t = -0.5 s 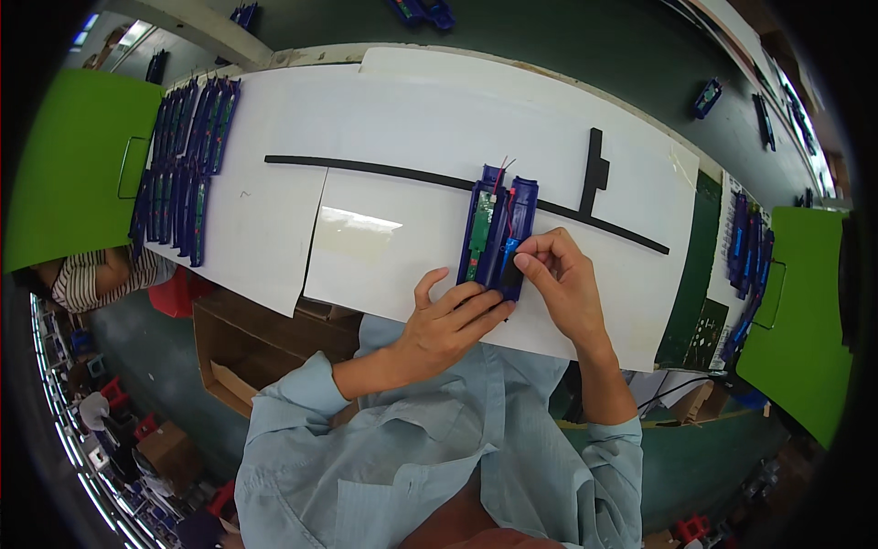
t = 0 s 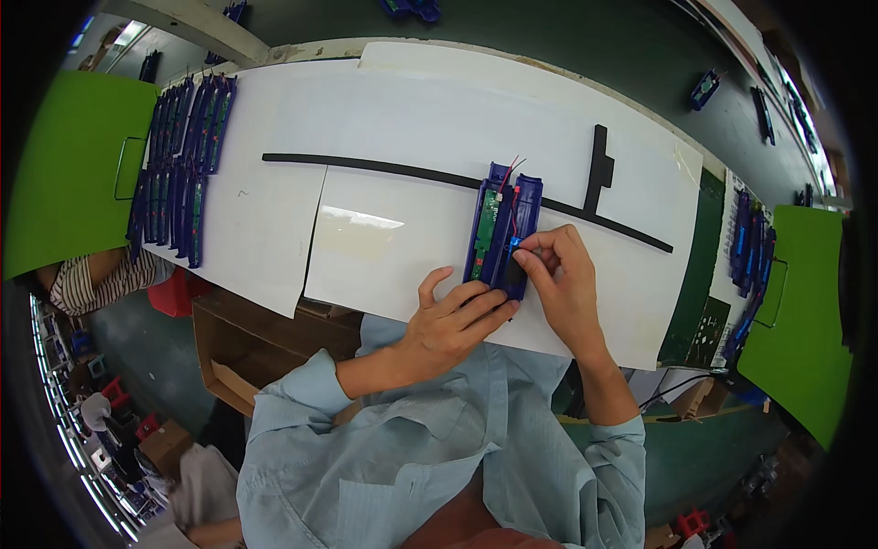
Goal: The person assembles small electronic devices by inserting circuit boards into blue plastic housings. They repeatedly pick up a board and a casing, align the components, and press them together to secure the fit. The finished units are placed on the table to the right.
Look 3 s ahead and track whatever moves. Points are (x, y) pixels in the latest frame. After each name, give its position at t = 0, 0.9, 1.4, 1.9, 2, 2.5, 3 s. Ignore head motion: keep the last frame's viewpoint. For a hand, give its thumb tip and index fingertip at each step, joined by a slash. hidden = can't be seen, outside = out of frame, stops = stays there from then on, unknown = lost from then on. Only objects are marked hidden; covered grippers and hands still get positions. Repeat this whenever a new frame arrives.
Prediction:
blue housing with green circuit board: (487, 231) (477, 246) (476, 246) (478, 237) (478, 237) (472, 241) (481, 246)
blue housing half with battery: (520, 239) (514, 261) (513, 260) (518, 260) (515, 262) (501, 270) (502, 279)
left hand: (488, 320)/(510, 306) (498, 199)/(520, 190) (494, 215)/(507, 206) (503, 238)/(498, 229) (498, 242)/(493, 234) (463, 276)/(467, 262) (479, 305)/(480, 278)
right hand: (517, 257)/(525, 247) (527, 245)/(545, 216) (504, 246)/(521, 220) (512, 239)/(512, 231) (509, 242)/(509, 235) (485, 259)/(483, 246) (490, 260)/(490, 252)

